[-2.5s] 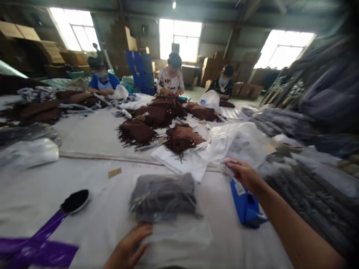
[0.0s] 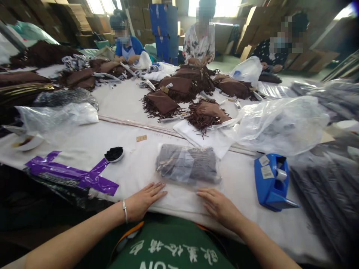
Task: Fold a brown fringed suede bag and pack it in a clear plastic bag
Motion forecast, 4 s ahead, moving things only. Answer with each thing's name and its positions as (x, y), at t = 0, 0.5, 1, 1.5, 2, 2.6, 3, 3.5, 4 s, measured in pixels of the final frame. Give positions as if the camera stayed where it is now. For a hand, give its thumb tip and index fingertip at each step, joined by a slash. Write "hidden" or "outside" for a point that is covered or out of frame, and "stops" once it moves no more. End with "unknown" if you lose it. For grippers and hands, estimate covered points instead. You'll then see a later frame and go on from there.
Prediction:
folded brown suede bag in clear plastic bag: (187, 166) (184, 168) (184, 165) (184, 184) (187, 184) (183, 181) (184, 181) (185, 184) (183, 182)
right hand: (209, 207)/(199, 199) (219, 205)/(211, 196) (221, 198)/(216, 194) (217, 196)/(216, 201) (220, 192)/(221, 199) (300, 199)/(289, 196) (308, 204)/(301, 198) (289, 216)/(316, 214) (194, 186)/(183, 168)

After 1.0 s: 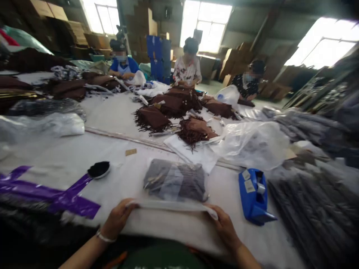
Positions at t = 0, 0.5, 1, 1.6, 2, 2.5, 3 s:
folded brown suede bag in clear plastic bag: (175, 182) (174, 202) (177, 201) (174, 199) (175, 199) (176, 202) (173, 200)
right hand: (211, 216)/(206, 212) (207, 214)/(206, 220) (210, 209)/(211, 217) (278, 212)/(270, 210) (285, 217)/(280, 212) (272, 231)/(293, 227) (184, 204)/(174, 185)

